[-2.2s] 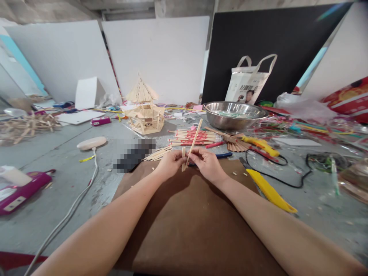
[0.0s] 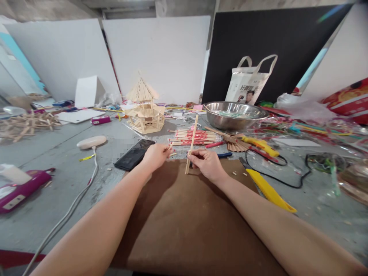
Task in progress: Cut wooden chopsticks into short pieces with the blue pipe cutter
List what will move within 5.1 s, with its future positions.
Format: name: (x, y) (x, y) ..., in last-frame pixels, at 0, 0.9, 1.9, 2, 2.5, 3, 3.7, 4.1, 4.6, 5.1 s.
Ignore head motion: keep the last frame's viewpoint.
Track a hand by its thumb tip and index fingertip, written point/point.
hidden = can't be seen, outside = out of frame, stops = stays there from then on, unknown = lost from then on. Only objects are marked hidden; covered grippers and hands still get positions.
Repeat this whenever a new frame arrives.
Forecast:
blue pipe cutter: (221, 157) (221, 157) (221, 157) (221, 157) (221, 157) (209, 166) (212, 168) (211, 165) (211, 143) (204, 145)
short wooden chopstick pieces: (170, 148) (188, 161) (187, 162) (187, 162) (186, 162) (180, 158) (178, 159) (177, 159) (174, 150) (172, 148)
long wooden chopstick: (192, 143) (192, 143) (190, 144) (190, 143) (188, 143) (182, 139) (182, 140) (181, 137) (182, 136) (181, 134)
left hand: (173, 151)/(171, 157) (191, 156)/(193, 152) (192, 158)/(194, 156) (192, 158)/(194, 156) (190, 160)/(193, 155) (186, 152)/(187, 157) (184, 152)/(183, 159) (182, 151)/(181, 156) (176, 149)/(174, 156) (173, 147)/(171, 150)
right hand: (188, 156)/(187, 157) (189, 157)/(187, 157) (187, 163)/(185, 167) (187, 163)/(186, 168) (184, 163)/(188, 171) (202, 166)/(206, 159) (220, 179)/(215, 166) (224, 174)/(217, 161) (216, 156)/(219, 145) (211, 158)/(212, 147)

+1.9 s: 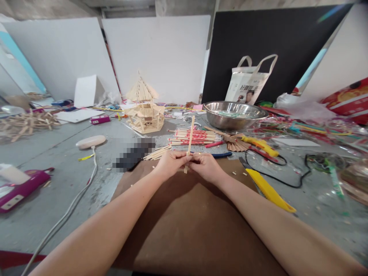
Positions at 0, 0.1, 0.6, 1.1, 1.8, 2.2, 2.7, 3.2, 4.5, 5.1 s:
blue pipe cutter: (219, 157) (219, 157) (219, 157) (209, 166) (211, 168) (211, 165) (211, 143) (204, 145) (194, 153) (194, 154)
short wooden chopstick pieces: (186, 162) (186, 162) (186, 162) (180, 158) (177, 159) (176, 159) (173, 150) (172, 148) (178, 151) (178, 151)
long wooden chopstick: (190, 143) (190, 143) (188, 143) (181, 139) (182, 139) (180, 137) (181, 135) (180, 134) (191, 136) (189, 138)
left hand: (192, 158)/(194, 156) (192, 158)/(194, 156) (190, 160)/(193, 155) (186, 152)/(186, 157) (184, 152)/(182, 159) (181, 150)/(181, 155) (175, 148)/(174, 156) (172, 147)/(171, 150) (179, 151)/(176, 154) (179, 151)/(177, 154)
right hand: (187, 163)/(185, 167) (187, 163)/(185, 168) (184, 163)/(188, 171) (201, 166)/(206, 159) (220, 179)/(215, 166) (224, 174)/(217, 161) (216, 156)/(218, 144) (210, 158)/(212, 147) (200, 163)/(203, 155) (198, 166)/(201, 164)

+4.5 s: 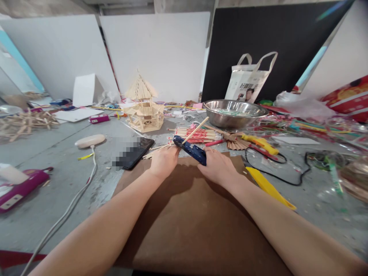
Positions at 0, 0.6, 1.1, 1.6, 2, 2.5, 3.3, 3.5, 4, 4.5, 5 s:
blue pipe cutter: (194, 152) (194, 153) (204, 165) (206, 152) (206, 154) stops
short wooden chopstick pieces: (178, 150) (178, 150) hidden hidden hidden hidden hidden hidden (189, 156) stops
left hand: (179, 149)/(176, 152) (179, 150)/(176, 152) (179, 159)/(179, 162) (176, 152)/(173, 157) (171, 150)/(169, 154) (176, 152)/(175, 154) (182, 160)/(183, 161) (181, 159)/(184, 161) (183, 160)/(184, 161) stops
right hand: (200, 162)/(203, 154) (198, 164)/(201, 162) (201, 172)/(207, 177) (203, 160)/(215, 156) (205, 160)/(213, 151) (204, 161)/(212, 153) (186, 137)/(188, 132) (188, 139)/(189, 136) (189, 127)/(188, 129) (186, 130)/(185, 129) (168, 127)/(164, 127)

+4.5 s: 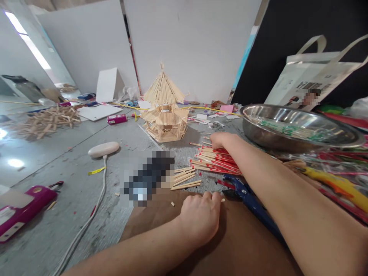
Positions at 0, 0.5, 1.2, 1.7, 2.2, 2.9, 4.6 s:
wooden chopstick offcut: hidden hidden hidden (230, 141) (219, 126) (197, 121) (196, 138)
right hand: (214, 147)/(212, 144) (191, 141)/(185, 139) (190, 141)/(185, 141) (238, 149)/(236, 145) (225, 129)/(229, 129) (210, 125)/(207, 125) (200, 141)/(199, 137)

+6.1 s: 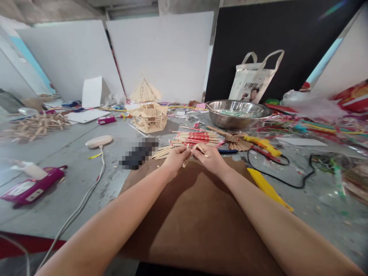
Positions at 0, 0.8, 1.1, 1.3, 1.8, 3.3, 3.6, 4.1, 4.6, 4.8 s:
blue pipe cutter: (225, 153) (225, 153) (225, 153) (225, 153) (225, 153) (218, 135) (221, 137) (221, 137) stops
wooden chopstick offcut: (202, 152) (196, 161) (198, 168) hidden hidden (204, 169) stops
left hand: (193, 149)/(194, 153) (191, 157)/(192, 160) (191, 159)/(192, 161) (191, 160)/(192, 163) (189, 161)/(191, 166) (189, 159)/(190, 163) (189, 158)/(190, 162) (188, 153)/(189, 156) (194, 157)/(194, 159) (190, 152)/(191, 153)
right hand: (193, 150)/(193, 155) (188, 153)/(190, 158) (192, 151)/(191, 150) (190, 151)/(187, 151) (188, 154)/(188, 157) (213, 141)/(214, 132) (218, 143)/(218, 144) (216, 144)/(212, 143) (214, 146)/(204, 141) (216, 146)/(205, 139)

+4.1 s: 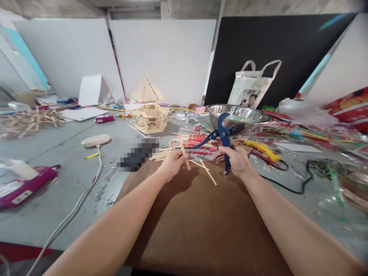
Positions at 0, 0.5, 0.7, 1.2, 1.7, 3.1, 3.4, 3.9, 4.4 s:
blue pipe cutter: (222, 140) (220, 142) (221, 143) (227, 145) (216, 151) (198, 159) (217, 144) (214, 152) (212, 146)
short wooden chopstick pieces: (185, 156) (192, 162) (188, 157) (189, 158) (186, 156) hidden (192, 164) (191, 164) (188, 162)
right hand: (219, 147)/(214, 146) (218, 149)/(207, 144) (220, 149)/(209, 142) (221, 154)/(215, 148) (203, 158)/(205, 158) (202, 170)/(199, 165) (207, 156)/(208, 155) (206, 165)/(198, 154) (209, 158)/(207, 154)

